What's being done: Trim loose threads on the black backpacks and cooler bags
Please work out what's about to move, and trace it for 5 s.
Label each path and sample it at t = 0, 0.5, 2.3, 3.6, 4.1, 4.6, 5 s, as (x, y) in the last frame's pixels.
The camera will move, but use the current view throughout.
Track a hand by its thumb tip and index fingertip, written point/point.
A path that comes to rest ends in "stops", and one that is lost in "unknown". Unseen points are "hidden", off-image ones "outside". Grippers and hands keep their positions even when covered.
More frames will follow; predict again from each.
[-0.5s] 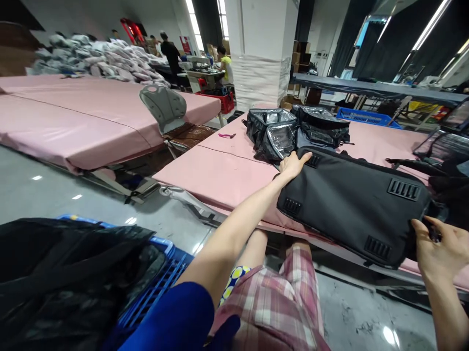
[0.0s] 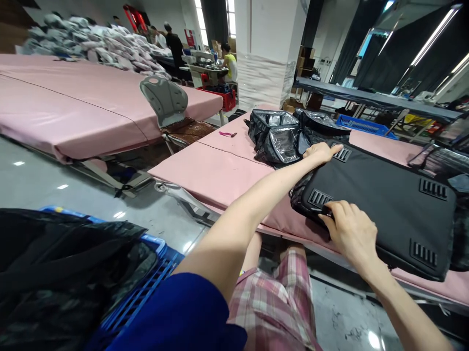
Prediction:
black camouflage backpack: (381, 207) (382, 206) (323, 248) (307, 254) (317, 260) (335, 269) (332, 262)
black thread snips: (326, 211) (314, 198) (385, 284) outside (414, 341) (386, 287) (368, 251)
left hand: (343, 144)/(321, 151) (347, 143)/(325, 152) (251, 241)/(243, 256) (248, 243)/(249, 235) unknown
right hand: (323, 212)/(328, 207) (313, 200)/(313, 200) (344, 264)/(343, 252) outside unknown

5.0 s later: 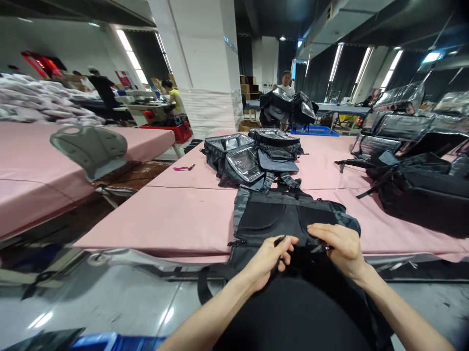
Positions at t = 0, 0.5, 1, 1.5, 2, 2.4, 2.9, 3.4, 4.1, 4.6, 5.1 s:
black camouflage backpack: (297, 273) (303, 281) (297, 276) (296, 278) (297, 273) (295, 275) (296, 269) (299, 267) (298, 272) (296, 265) (294, 265)
black thread snips: (322, 248) (317, 231) (310, 242) (305, 244) (303, 241) (300, 248) (294, 265) (309, 243) (300, 241) (301, 242) (289, 244)
left hand: (297, 240)/(302, 248) (301, 242)/(299, 259) (293, 234)/(293, 245) (293, 237)/(292, 250) (290, 237)/(289, 250) (290, 245)/(290, 249) (286, 239)/(283, 242) (286, 235)/(284, 239) (298, 254)/(298, 261) (272, 235)/(274, 241) (273, 236)/(275, 242)
right hand: (329, 234)/(311, 232) (322, 228)/(308, 223) (312, 248)/(311, 241) (312, 249)/(309, 244) (313, 249)/(310, 244) (306, 245)/(297, 247) (299, 249)/(293, 253) (309, 247)/(309, 238) (291, 244)/(290, 236) (294, 243)/(295, 234) (296, 248)/(293, 242)

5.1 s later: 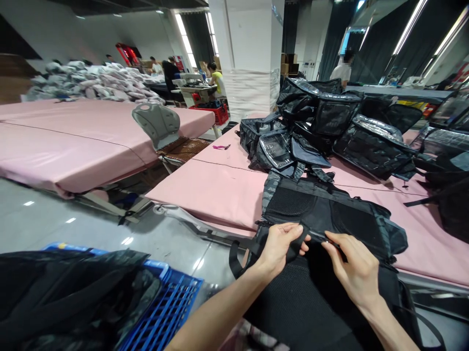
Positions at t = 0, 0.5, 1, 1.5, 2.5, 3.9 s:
black camouflage backpack: (324, 261) (324, 261) (326, 264) (325, 266) (319, 256) (323, 241)
black thread snips: (320, 238) (320, 236) (337, 239) (337, 246) (364, 255) (328, 188)
left hand: (306, 226)/(305, 232) (306, 234)/(308, 234) (312, 245)/(314, 242) (319, 246)/(313, 245) (274, 227)/(277, 214) (308, 175)/(309, 172)
right hand: (327, 244)/(325, 237) (326, 245)/(324, 237) (327, 239)/(327, 232) (326, 247)/(328, 238) (358, 252)/(361, 240) (331, 187)/(329, 188)

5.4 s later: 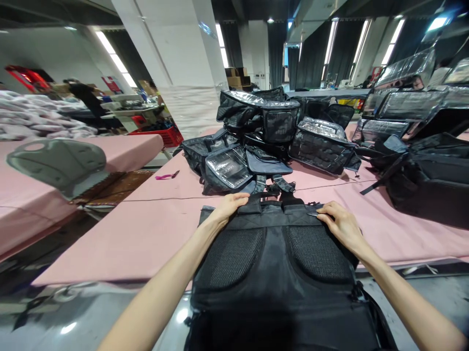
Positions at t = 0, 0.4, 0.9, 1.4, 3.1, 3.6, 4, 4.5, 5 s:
black camouflage backpack: (278, 283) (275, 286) (274, 287) (274, 286) outside (244, 286) (243, 284) (250, 250) (267, 216)
black thread snips: (317, 214) (317, 217) (313, 214) (311, 216) hidden (378, 295) (344, 220) (298, 211) hidden
left hand: (252, 201)/(251, 197) (249, 202)/(249, 198) (247, 203)/(248, 199) (246, 203)/(247, 199) outside outside/(156, 347) (160, 261)/(103, 249) (182, 209)/(168, 190) (199, 179)/(192, 158)

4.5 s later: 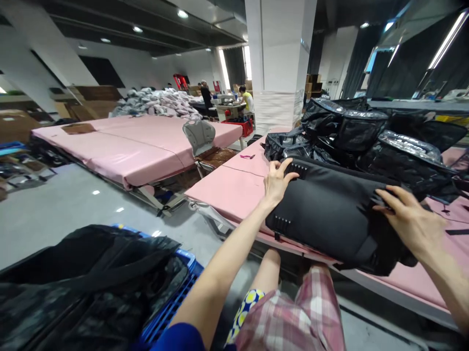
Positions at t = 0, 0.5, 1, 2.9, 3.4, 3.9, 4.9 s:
black camouflage backpack: (333, 214) (352, 197) (352, 203) (344, 189) (355, 203) (357, 209) (357, 209)
black thread snips: (381, 202) hidden hidden (422, 235) outside outside outside
left hand: (296, 173)/(290, 159) (308, 158)/(306, 143) (310, 158)/(307, 146) (356, 279)/(376, 282) (387, 199)/(385, 194) (421, 214)/(396, 215) (424, 217)/(402, 219)
right hand: (374, 204)/(378, 188) (389, 226)/(385, 216) (368, 232)/(360, 230) (420, 226)/(404, 221) outside outside outside

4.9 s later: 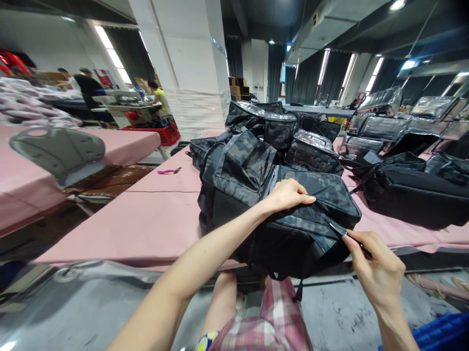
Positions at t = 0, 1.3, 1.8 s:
black camouflage backpack: (275, 207) (273, 207) (255, 213)
black thread snips: (344, 235) (315, 222) (387, 223)
left hand: (315, 199)/(306, 204) (316, 199)/(308, 203) (260, 205)/(266, 204)
right hand: (346, 239)/(345, 234) (323, 229)/(323, 222) (383, 233)/(381, 224)

